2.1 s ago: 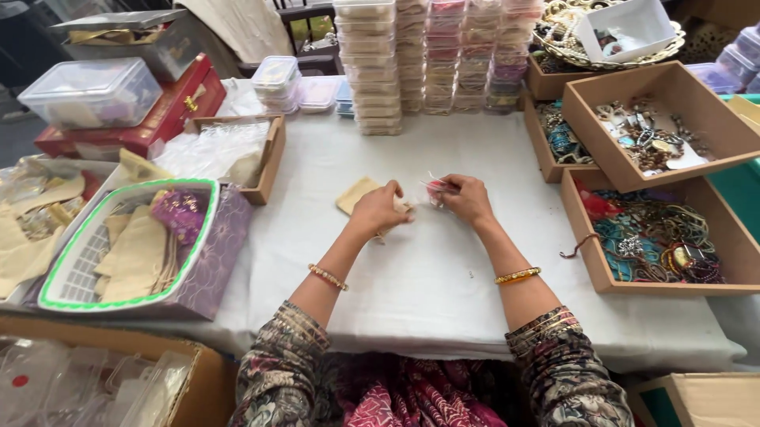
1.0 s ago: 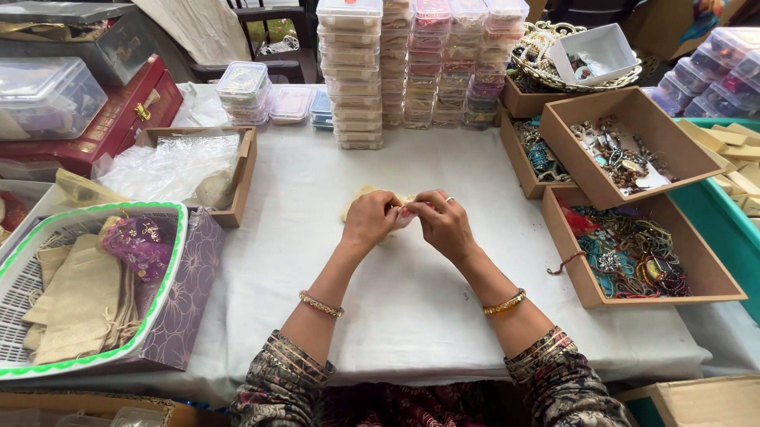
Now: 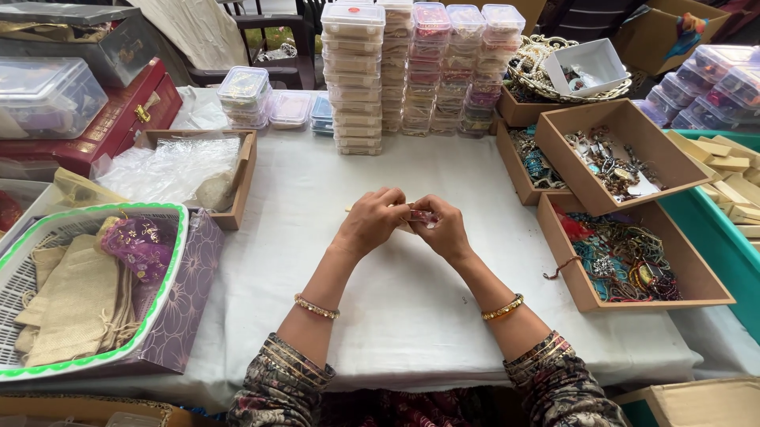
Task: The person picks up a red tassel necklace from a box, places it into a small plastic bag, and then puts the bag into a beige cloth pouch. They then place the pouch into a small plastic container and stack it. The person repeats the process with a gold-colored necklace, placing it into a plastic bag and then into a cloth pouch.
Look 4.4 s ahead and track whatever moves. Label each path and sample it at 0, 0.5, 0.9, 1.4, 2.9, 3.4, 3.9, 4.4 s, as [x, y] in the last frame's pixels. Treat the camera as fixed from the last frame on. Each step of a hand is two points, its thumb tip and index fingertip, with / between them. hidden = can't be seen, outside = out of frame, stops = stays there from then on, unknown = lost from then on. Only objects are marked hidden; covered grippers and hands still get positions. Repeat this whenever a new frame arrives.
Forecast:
left hand: [404, 216]/[405, 215] [413, 213]/[413, 210] [409, 203]/[406, 202] [407, 200]/[406, 202] [409, 201]/[414, 198] [405, 198]/[404, 192] [393, 227]/[389, 216] [393, 217]/[380, 207]
right hand: [409, 219]/[414, 210] [419, 207]/[415, 201] [423, 212]/[427, 176] [427, 204]/[437, 176] [436, 203]/[440, 202] [421, 207]/[423, 203] [415, 223]/[419, 216] [416, 218]/[423, 205]

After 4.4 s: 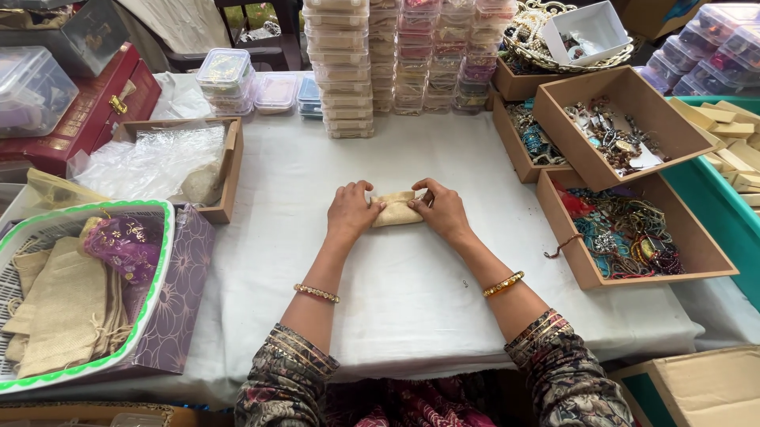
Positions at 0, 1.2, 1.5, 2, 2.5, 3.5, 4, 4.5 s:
beige cloth pouch: [395, 209] [400, 204] [393, 208] [396, 207] [397, 203] [401, 207] [468, 169] [409, 216]
small clear plastic container with red sticker: hidden hidden hidden hidden hidden outside [391, 198] [402, 222]
left hand: [385, 205]/[371, 195] [390, 197]/[385, 187] [371, 192]/[371, 185] [181, 233]/[165, 194] outside outside [351, 234]/[355, 220] [364, 226]/[378, 214]
right hand: [408, 204]/[415, 191] [403, 206]/[402, 195] [400, 209]/[397, 192] [402, 205]/[399, 194] [409, 200]/[400, 192] [415, 205]/[404, 198] [472, 174]/[475, 160] [413, 220]/[413, 207]

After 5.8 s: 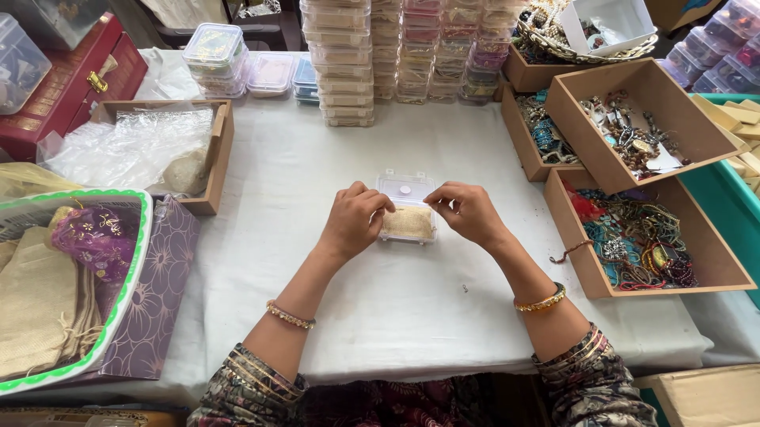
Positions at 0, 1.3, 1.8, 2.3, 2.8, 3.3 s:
small clear plastic container with red sticker: [406, 213] [403, 212] [402, 223] [404, 225] [402, 225] [426, 143]
left hand: [382, 213]/[389, 214] [268, 168]/[261, 137] [371, 194]/[374, 188] [381, 251]/[389, 221] [378, 253]/[394, 220] [380, 231]/[376, 193]
right hand: [432, 209]/[425, 204] [426, 192]/[445, 157] [429, 206]/[423, 201] [426, 251]/[419, 212] [427, 250]/[416, 205] [443, 169]/[443, 125]

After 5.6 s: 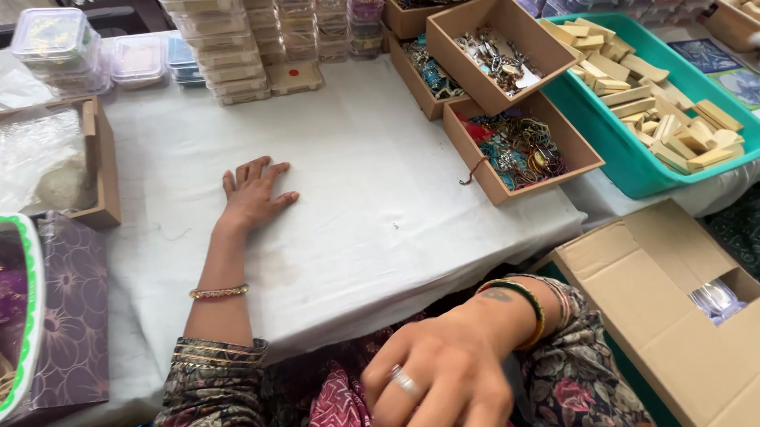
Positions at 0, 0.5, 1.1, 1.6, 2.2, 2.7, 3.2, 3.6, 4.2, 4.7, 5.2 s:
cream bead necklace: hidden hidden hidden hidden [597, 3] [319, 152] [315, 177] [322, 190] [313, 192] [314, 175] [323, 201]
left hand: [297, 197]/[285, 166] [296, 195]/[285, 165] [297, 198]/[288, 166] [298, 199]/[287, 167] [300, 195]/[289, 163] [267, 155]/[320, 142] [288, 154]/[325, 165] [284, 152]/[326, 166] [309, 185]/[312, 164] [313, 185]/[316, 175] [325, 207]/[338, 196]
right hand: outside/[466, 408] [472, 416]/[465, 392] [418, 321]/[397, 327] [550, 115]/[552, 107] outside [352, 64]/[344, 62] [314, 134]/[307, 129] [312, 150]/[307, 145] [315, 188]/[311, 187] [315, 173]/[319, 165] [528, 87]/[530, 85]

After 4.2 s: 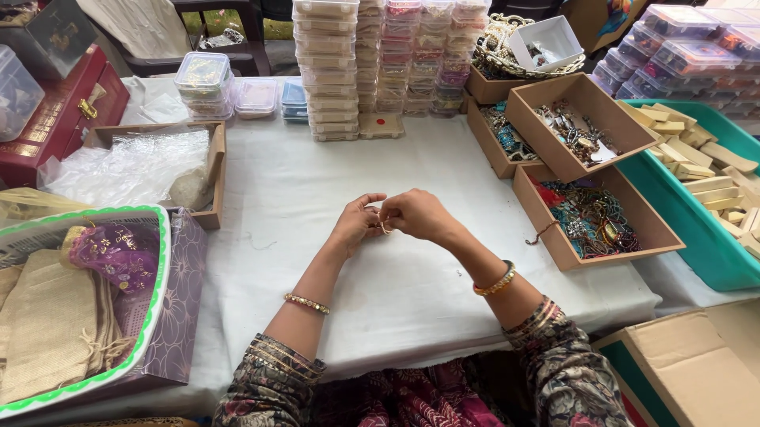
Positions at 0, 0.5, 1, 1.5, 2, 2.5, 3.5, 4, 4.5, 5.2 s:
cream bead necklace: [384, 223] [387, 208] [390, 232] [390, 230] [391, 230] [389, 229] [377, 228] [413, 234] [452, 224] [499, 212]
dark gold necklace: hidden hidden hidden hidden [592, 196] [647, 166] [384, 180] [340, 188] [352, 217] [364, 217]
left hand: [381, 216]/[386, 199] [384, 217]/[386, 209] [390, 238]/[404, 230] [390, 234]/[401, 226] [392, 234]/[401, 225] [391, 233]/[400, 224] [356, 174]/[369, 186] [319, 156]/[353, 157] [367, 183]/[370, 196] [365, 219]/[362, 212]
right hand: [388, 219]/[385, 217] [391, 206]/[395, 200] [596, 163]/[598, 161] [595, 221]/[582, 210] [583, 216]/[590, 199] [698, 125]/[692, 131] [416, 159]/[412, 158] [406, 237]/[402, 233] [500, 211]/[495, 205] [380, 207]/[369, 191]

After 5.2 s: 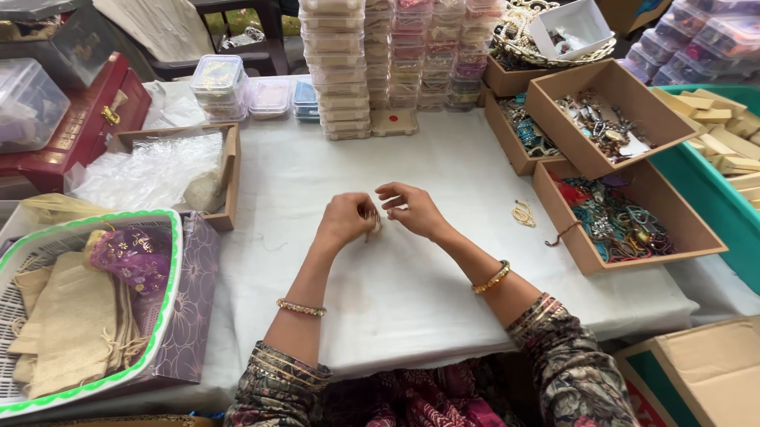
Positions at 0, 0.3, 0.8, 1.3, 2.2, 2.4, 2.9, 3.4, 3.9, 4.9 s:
dark gold necklace: [373, 222] [381, 200] [393, 203] [391, 217] [378, 204] [378, 203] [376, 203] [378, 203] [388, 214] [384, 220]
left hand: [374, 224]/[371, 216] [377, 197]/[381, 184] [384, 224]/[391, 203] [380, 232]/[395, 213] [366, 204]/[381, 184] [362, 200]/[380, 183] [361, 198]/[381, 183] [362, 198]/[383, 183] [374, 205]/[377, 172] [358, 202]/[391, 199]
right hand: [389, 211]/[377, 193] [393, 190]/[373, 193] [403, 187]/[382, 189] [397, 190]/[380, 176] [396, 197]/[378, 196] [397, 198]/[377, 195] [399, 197]/[379, 196] [400, 198]/[380, 196] [403, 197]/[378, 193] [414, 188]/[400, 176]

